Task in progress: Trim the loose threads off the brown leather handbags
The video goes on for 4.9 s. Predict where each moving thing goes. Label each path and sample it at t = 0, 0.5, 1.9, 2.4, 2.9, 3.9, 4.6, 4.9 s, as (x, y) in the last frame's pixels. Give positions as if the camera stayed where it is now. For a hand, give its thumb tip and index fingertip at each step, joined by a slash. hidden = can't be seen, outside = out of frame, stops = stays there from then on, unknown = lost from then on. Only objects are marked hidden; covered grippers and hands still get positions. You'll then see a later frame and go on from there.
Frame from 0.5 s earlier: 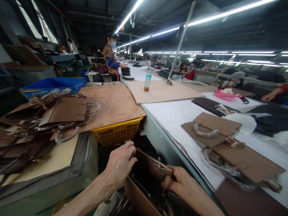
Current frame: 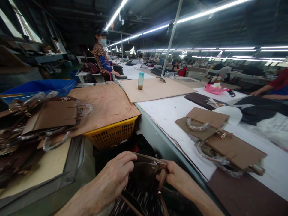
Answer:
brown leather handbag: (143, 189) (150, 189) (145, 170) (139, 164) (135, 178) (145, 180) (150, 187) (150, 187)
left hand: (123, 173)/(134, 178) (144, 170)/(142, 175) (143, 171)/(148, 177) (140, 173)/(146, 175) (138, 167)/(143, 171) (136, 152)/(137, 157) (140, 158)/(138, 162) (140, 157)/(138, 160)

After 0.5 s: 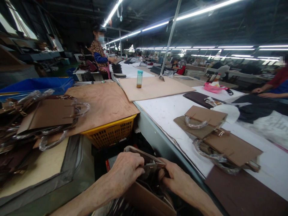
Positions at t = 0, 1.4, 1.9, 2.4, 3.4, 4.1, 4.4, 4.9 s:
brown leather handbag: (148, 187) (143, 169) (137, 163) (133, 177) (143, 179) (148, 185) stops
left hand: (141, 169)/(140, 174) (141, 170)/(146, 176) (138, 172)/(144, 173) (136, 166)/(141, 169) (134, 151)/(135, 155) (138, 157)/(136, 161) (138, 156)/(136, 158) (138, 155)/(137, 156)

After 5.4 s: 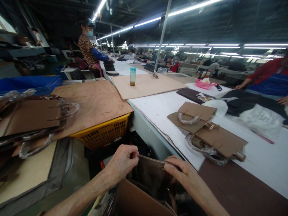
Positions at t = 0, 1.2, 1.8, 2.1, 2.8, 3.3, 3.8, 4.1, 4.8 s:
brown leather handbag: (145, 192) (145, 197) (141, 198) (141, 198) (131, 207) (155, 176) (157, 168) (144, 173) (131, 189)
left hand: (133, 161)/(131, 163) (137, 166)/(136, 169) (136, 165)/(144, 154) (136, 163)/(144, 153) (129, 171)/(137, 160) (116, 164)/(120, 166) (142, 175)/(140, 153) (113, 175)/(128, 171) (117, 179)/(126, 171)
right hand: (165, 164)/(163, 172) (149, 163)/(150, 171) (148, 163)/(150, 173) (147, 163)/(145, 169) (144, 173)/(134, 166) (152, 138)/(153, 141) (159, 132)/(159, 135) (160, 140)/(164, 145) (158, 164)/(158, 168)

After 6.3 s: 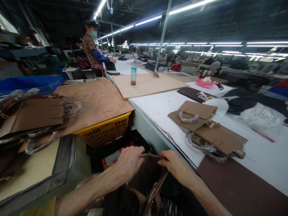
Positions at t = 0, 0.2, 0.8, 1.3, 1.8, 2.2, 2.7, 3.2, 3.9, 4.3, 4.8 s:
brown leather handbag: (140, 187) (140, 187) (139, 188) (139, 187) (138, 189) (137, 192) (137, 194) (139, 193) stops
left hand: (141, 161)/(143, 159) (143, 161)/(147, 161) (145, 158)/(147, 161) (149, 160)/(148, 163) (150, 160)/(150, 165) (150, 163)/(149, 168) (144, 165)/(145, 164) (124, 171)/(126, 173) (124, 168)/(130, 165) (125, 168)/(130, 170) (126, 165)/(127, 172)
right hand: (162, 163)/(161, 166) (162, 164)/(161, 166) (162, 164)/(161, 164) (160, 160)/(162, 166) (160, 160)/(163, 165) (155, 161)/(157, 168) (154, 163)/(157, 170) (154, 167)/(162, 173) (154, 167)/(162, 175) stops

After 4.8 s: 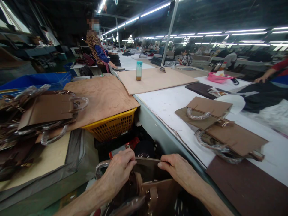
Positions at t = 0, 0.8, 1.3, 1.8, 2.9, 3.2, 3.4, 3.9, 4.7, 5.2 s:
brown leather handbag: (148, 188) (149, 188) (150, 190) (151, 191) (152, 193) (147, 194) (143, 193) (140, 192) stops
left hand: (133, 160)/(133, 167) (133, 162)/(133, 166) (134, 165)/(134, 169) (135, 165)/(135, 169) (136, 165)/(136, 170) (136, 165)/(137, 170) (134, 167)/(136, 168) (134, 165)/(140, 166) (134, 163)/(135, 162) (137, 169)/(140, 172)
right hand: (161, 164)/(169, 173) (156, 161)/(162, 168) (157, 163)/(165, 171) (155, 161)/(164, 170) (155, 165)/(158, 173) (146, 166)/(145, 171) (145, 163)/(143, 170) (143, 163)/(142, 168) (142, 163)/(144, 172) (142, 163)/(150, 174)

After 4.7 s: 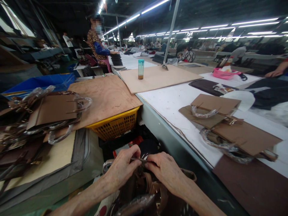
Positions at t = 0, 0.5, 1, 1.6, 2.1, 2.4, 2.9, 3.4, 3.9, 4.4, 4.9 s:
brown leather handbag: (145, 192) (145, 193) (145, 195) (144, 196) (143, 197) (141, 194) (141, 196) (142, 197) (145, 196) (153, 193) (161, 190)
left hand: (138, 162)/(139, 162) (141, 169)/(144, 172) (141, 168)/(141, 174) (139, 170)/(143, 175) (139, 168)/(140, 180) (135, 158)/(135, 176) (135, 170)/(138, 175) (135, 182)/(141, 177) (140, 166)/(140, 177) (148, 171)/(146, 172) (149, 171)/(141, 176)
right hand: (146, 163)/(148, 171) (146, 162)/(155, 174) (145, 166)/(154, 176) (147, 167)/(153, 179) (143, 169)/(145, 177) (143, 166)/(148, 178) (143, 170)/(150, 180) (143, 170)/(150, 181) (149, 170)/(155, 179) (163, 166)/(172, 177) (183, 178)/(176, 161)

